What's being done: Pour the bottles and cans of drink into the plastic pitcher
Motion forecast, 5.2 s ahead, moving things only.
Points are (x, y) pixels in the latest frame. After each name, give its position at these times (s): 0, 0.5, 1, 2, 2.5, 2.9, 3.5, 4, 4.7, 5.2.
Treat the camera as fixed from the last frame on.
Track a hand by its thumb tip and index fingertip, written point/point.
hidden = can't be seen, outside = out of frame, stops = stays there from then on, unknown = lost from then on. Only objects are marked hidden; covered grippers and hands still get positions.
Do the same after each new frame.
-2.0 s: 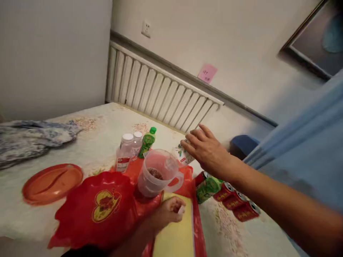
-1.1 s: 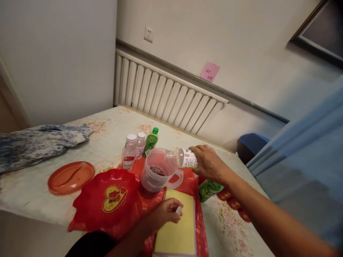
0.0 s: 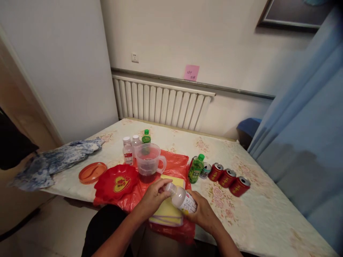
clear bottle with white and yellow label: (183, 199) (185, 204) (182, 198) (155, 148) (152, 150) stops
white bottle cap: (168, 187) (171, 193) (173, 182) (155, 139) (152, 141) stops
green plastic bottle: (196, 169) (196, 169) (196, 169) (196, 169) (196, 169) (196, 169) (197, 168) (193, 172) (181, 178) (174, 151)
green bottle cap: (201, 157) (201, 157) (201, 157) (201, 157) (201, 157) (201, 157) (201, 157) (192, 161) (159, 176) (147, 194)
left hand: (170, 193)/(173, 182) (170, 197)/(177, 188) (171, 192)/(175, 173) unknown
right hand: (187, 213)/(182, 193) (188, 216)/(184, 196) (182, 214)/(180, 190) (153, 151)/(155, 147) unknown

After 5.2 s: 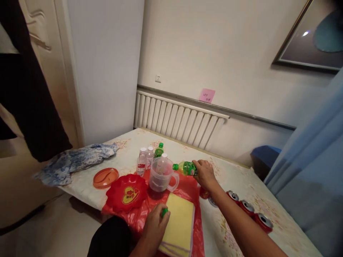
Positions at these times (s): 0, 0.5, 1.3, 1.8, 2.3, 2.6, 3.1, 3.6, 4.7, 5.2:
green plastic bottle: (189, 168) (187, 161) (185, 158) (185, 158) (187, 181) (186, 198) (190, 202) (192, 211) (172, 157) (171, 158)
green bottle cap: (165, 211) (161, 214) (161, 215) (161, 215) (164, 195) (170, 193) (177, 199) (184, 201) (174, 148) (172, 150)
left hand: (168, 212)/(169, 214) (162, 217)/(166, 212) (162, 220)/(165, 211) (162, 220)/(165, 211) (165, 199)/(163, 192) (170, 197)/(169, 190) (174, 202)/(177, 196) (181, 204)/(184, 194) unknown
right hand: (197, 173)/(193, 162) (192, 160)/(186, 156) (183, 160)/(182, 153) (184, 160)/(183, 154) (192, 189)/(188, 175) (193, 207)/(187, 190) (197, 211)/(191, 194) (194, 224)/(190, 203) (170, 163)/(171, 158) (168, 166)/(171, 158)

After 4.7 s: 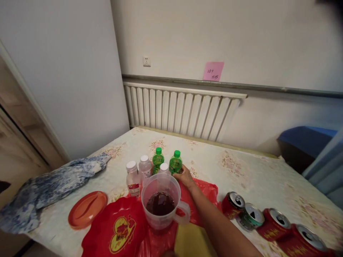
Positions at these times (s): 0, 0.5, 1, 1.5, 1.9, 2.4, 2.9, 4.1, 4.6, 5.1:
red can with black top: (233, 205) (233, 205) (233, 205) (230, 204) (248, 241) (258, 256) (240, 226) (178, 184) stops
right hand: (174, 174)/(175, 166) (172, 178)/(175, 165) (211, 215)/(211, 196) (238, 210)/(225, 192) (255, 247)/(249, 226) outside/(264, 236) (241, 246)/(240, 216) (186, 180)/(173, 171) (181, 181)/(172, 173) (180, 180)/(171, 173)

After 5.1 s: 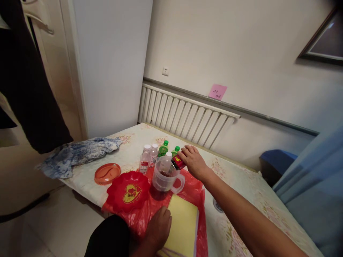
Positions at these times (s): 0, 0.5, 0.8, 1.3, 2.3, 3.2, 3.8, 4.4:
red can with black top: (180, 161) (179, 161) (183, 162) (198, 190) (179, 174) (179, 174) (179, 174) hidden
teal can: (218, 205) (218, 205) (218, 205) (218, 205) (218, 205) (216, 211) (217, 207) (189, 165)
right hand: (183, 158)/(178, 153) (184, 159)/(178, 153) (187, 167)/(184, 154) (194, 196)/(196, 185) (182, 187)/(185, 174) (222, 215)/(219, 198) (216, 209)/(218, 198) (191, 171)/(190, 158)

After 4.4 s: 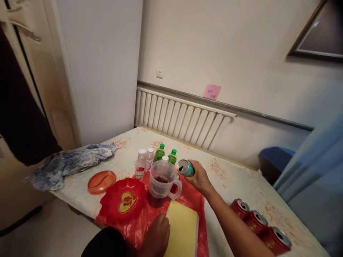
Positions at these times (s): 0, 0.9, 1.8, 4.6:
teal can: (186, 168) (177, 167) (176, 167) (179, 170)
right hand: (188, 175)/(186, 162) (180, 165)/(173, 158) (178, 164)/(172, 159) (271, 237)/(278, 231)

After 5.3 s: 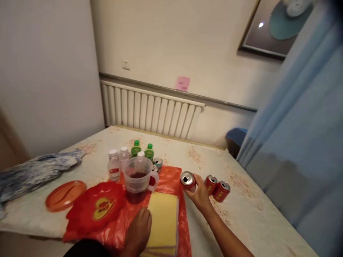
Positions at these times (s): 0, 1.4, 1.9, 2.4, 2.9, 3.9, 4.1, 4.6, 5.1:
red can with yellow lettering: (188, 182) (138, 164) (138, 165) (140, 164) (140, 164) (143, 163) (147, 162) (165, 167) (164, 169)
right hand: (187, 187)/(189, 174) (148, 161)/(142, 157) (148, 160)/(141, 157) (149, 160)/(143, 157) (149, 160)/(142, 157) (149, 160)/(141, 156) (154, 161)/(148, 153) (164, 171)/(165, 164) (183, 182)/(186, 174)

